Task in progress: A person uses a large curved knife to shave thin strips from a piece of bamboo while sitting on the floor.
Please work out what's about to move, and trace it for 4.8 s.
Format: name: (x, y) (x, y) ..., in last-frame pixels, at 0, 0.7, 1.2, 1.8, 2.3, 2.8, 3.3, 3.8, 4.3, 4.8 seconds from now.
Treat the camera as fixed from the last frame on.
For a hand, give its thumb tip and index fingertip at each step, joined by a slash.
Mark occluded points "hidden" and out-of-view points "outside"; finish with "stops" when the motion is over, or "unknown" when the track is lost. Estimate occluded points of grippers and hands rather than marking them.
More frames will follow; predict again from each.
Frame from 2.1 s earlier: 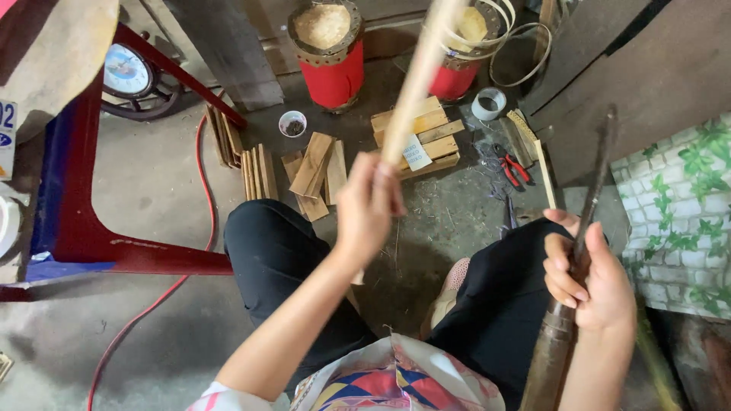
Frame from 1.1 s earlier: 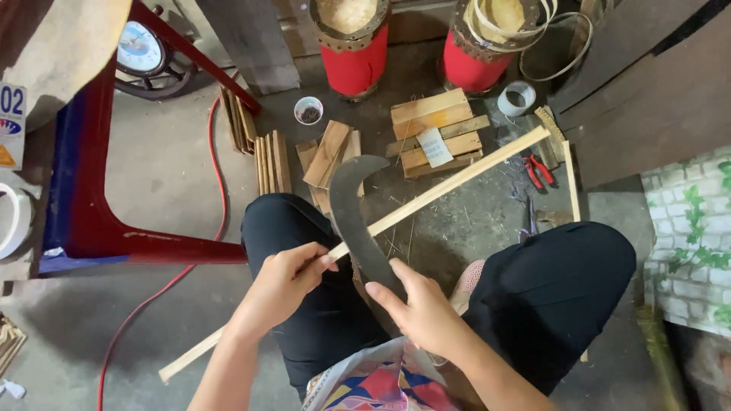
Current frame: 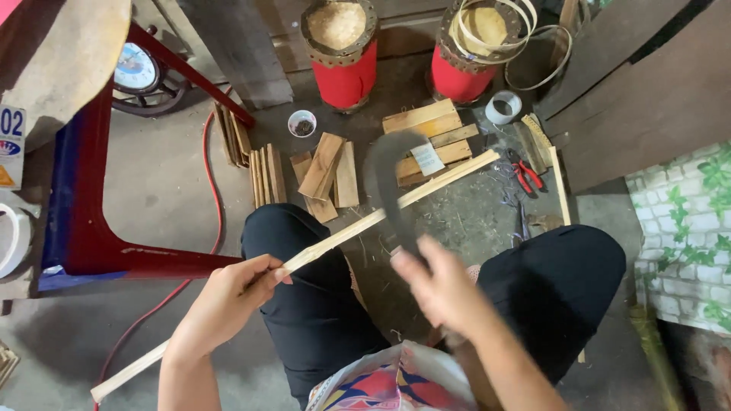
large curved knife: (416, 253) (436, 258) (494, 243) (506, 246) (463, 263) (451, 265) (427, 273) (468, 252) (438, 261) (435, 267)
long thin bamboo strip: (308, 255) (298, 263) (292, 265) (311, 228) (336, 234) (335, 243) (326, 244) (314, 245) (309, 242) (300, 249)
left hand: (281, 280)/(284, 288) (271, 283)/(277, 289) (259, 290)/(265, 295) (288, 258)/(298, 255) (325, 254)/(327, 243) (331, 255)/(317, 262) (305, 255)/(312, 245) (285, 258)/(296, 245) (293, 256)/(299, 243) (291, 259)/(295, 248)
right hand: (399, 258)/(402, 263) (418, 254)/(423, 268) (472, 226)/(472, 240) (487, 254)/(473, 248) (428, 278)/(420, 261) (429, 254)/(428, 250) (404, 276)/(406, 266) (444, 241)/(448, 237) (416, 263)/(422, 256) (414, 262)/(415, 256)

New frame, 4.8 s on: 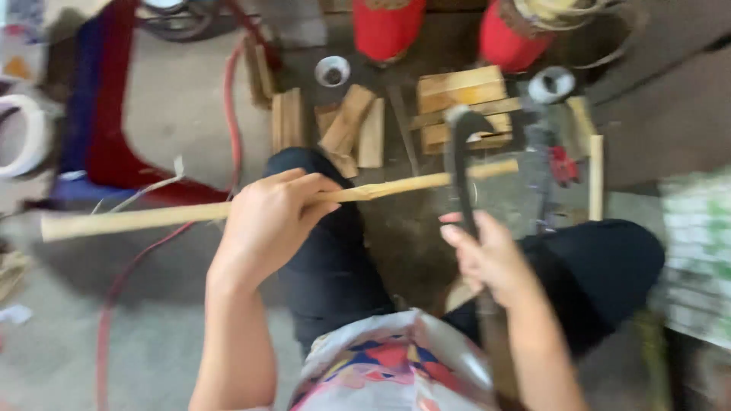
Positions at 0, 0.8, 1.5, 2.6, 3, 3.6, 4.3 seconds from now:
large curved knife: (472, 237) (490, 238) (480, 240) (512, 237) (460, 234) stops
left hand: (327, 205)/(333, 194) (331, 208)/(337, 193) (325, 208)/(333, 197) (300, 205)/(315, 194) (320, 205)/(334, 193) stops
right hand: (450, 229)/(450, 224) (467, 225)/(465, 212) (457, 228)/(472, 204) (494, 218)/(511, 188) (443, 230)/(460, 182) (448, 233)/(467, 183) (446, 234)/(466, 181)

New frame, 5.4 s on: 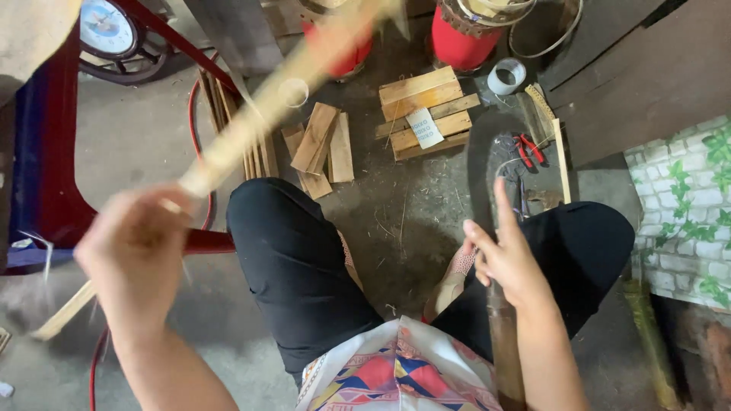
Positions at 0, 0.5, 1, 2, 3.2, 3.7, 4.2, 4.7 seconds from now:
large curved knife: (489, 245) (474, 243) (469, 245) (453, 247) (450, 244) (434, 239) (424, 235) (406, 239)
long thin bamboo strip: (200, 179) (76, 73) (334, 121) (377, 168) (383, 127) (365, 167) (382, 160) (392, 166)
left hand: (187, 213)/(179, 198) (3, 25)/(51, 38) (383, 162)/(372, 174) (387, 203)/(383, 196) (403, 123)/(397, 110) (346, 162)/(334, 150) (358, 158)/(352, 147) (350, 166)/(347, 155)
right hand: (469, 228)/(498, 176) (454, 231)/(479, 190) (451, 238)/(466, 205) (440, 258)/(413, 228) (441, 252)/(405, 233) (435, 240)/(398, 236) (428, 244)/(397, 241) (406, 250)/(387, 257)

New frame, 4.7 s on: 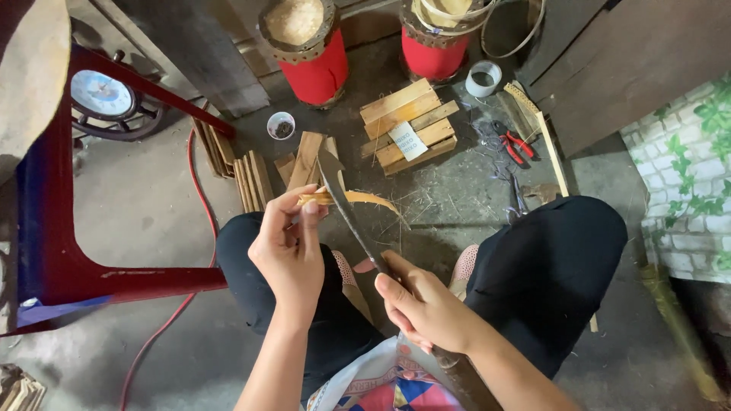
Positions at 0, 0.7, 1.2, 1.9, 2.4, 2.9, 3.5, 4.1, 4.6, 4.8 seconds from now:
large curved knife: (382, 265) (400, 251) (384, 269) (371, 273) (366, 271) (372, 261) (387, 255) (380, 260) (374, 268) (359, 277)
long thin bamboo strip: (356, 196) (348, 206) (360, 198) (367, 194) (367, 190) (369, 188) (369, 191) (365, 190) (370, 194) (367, 196)
left hand: (314, 202)/(311, 192) (291, 203)/(301, 193) (312, 201)/(306, 191) (336, 209)/(321, 211) (338, 207)/(326, 206) (330, 201)/(327, 197) (324, 203)/(326, 192) (320, 202)/(315, 203) (328, 204)/(323, 200) (341, 211)/(322, 196)
right hand: (380, 277)/(366, 283) (400, 251)/(387, 262) (379, 284)/(365, 272) (365, 297)/(369, 300) (363, 303)/(360, 299) (369, 284)/(369, 279) (380, 273)/(382, 262) (379, 280)/(367, 267) (370, 295)/(368, 291) (361, 314)/(358, 307)

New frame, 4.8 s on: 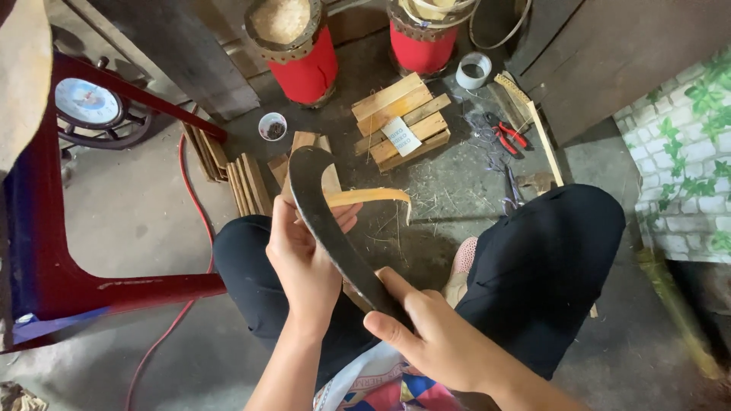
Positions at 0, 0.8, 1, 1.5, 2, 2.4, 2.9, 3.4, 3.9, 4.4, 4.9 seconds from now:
large curved knife: (360, 277) (374, 271) (374, 271) (371, 271) (376, 271) (380, 265) (366, 272) (367, 277) (388, 268) (388, 262) (385, 267)
long thin bamboo strip: (365, 195) (369, 204) (370, 208) (370, 206) (371, 209) (361, 205) (359, 203) (359, 207) (345, 210) (335, 210) (337, 207)
left hand: (339, 211)/(319, 197) (320, 205)/(317, 218) (313, 204)/(313, 221) (310, 212)/(326, 237) (312, 213)/(328, 236) (303, 212)/(315, 235) (304, 216)/(316, 230) (289, 216)/(315, 251) (279, 215)/(307, 250) (269, 218)/(300, 252) (269, 216)/(298, 253)
right hand: (363, 315)/(360, 307) (374, 293)/(373, 289) (372, 294)/(366, 286) (374, 294)/(367, 286) (379, 287)/(368, 276) (380, 281)/(363, 269) (376, 295)/(356, 289) (377, 285)/(370, 273) (373, 291)/(368, 273) (373, 281)/(373, 261) (384, 282)/(363, 262)

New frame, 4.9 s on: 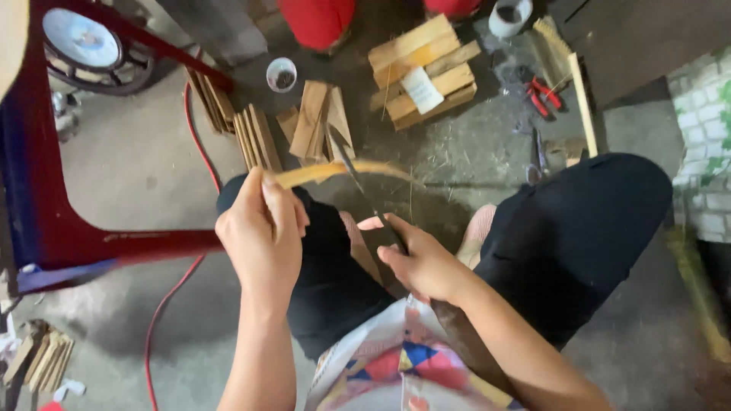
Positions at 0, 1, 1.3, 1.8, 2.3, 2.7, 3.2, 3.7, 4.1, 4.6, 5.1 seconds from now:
large curved knife: (392, 234) (375, 235) (386, 228) (386, 234) (381, 231) (390, 222) (464, 197) (401, 243) (387, 243) (405, 234) (387, 241)
long thin bamboo strip: (340, 169) (369, 197) (352, 201) (346, 199) (351, 207) (349, 204) (326, 198) (337, 187) (349, 174) (337, 184) (333, 191)
left hand: (264, 177)/(296, 219) (322, 217)/(329, 233) (317, 212)/(323, 233) (307, 211)/(315, 225) (318, 216)/(321, 234) (310, 215)/(316, 234) (250, 211)/(278, 239) (284, 197)/(308, 223) (285, 193)/(313, 214) (275, 198)/(306, 220) (272, 205)/(303, 231)
right hand: (390, 249)/(369, 228) (378, 250)/(383, 181) (380, 239)/(375, 180) (380, 248)/(379, 186) (373, 245)/(367, 182) (382, 234)/(377, 173) (453, 182)/(451, 149) (404, 256)/(391, 192) (383, 263)/(374, 206) (397, 246)/(391, 197) (383, 254)/(373, 208)

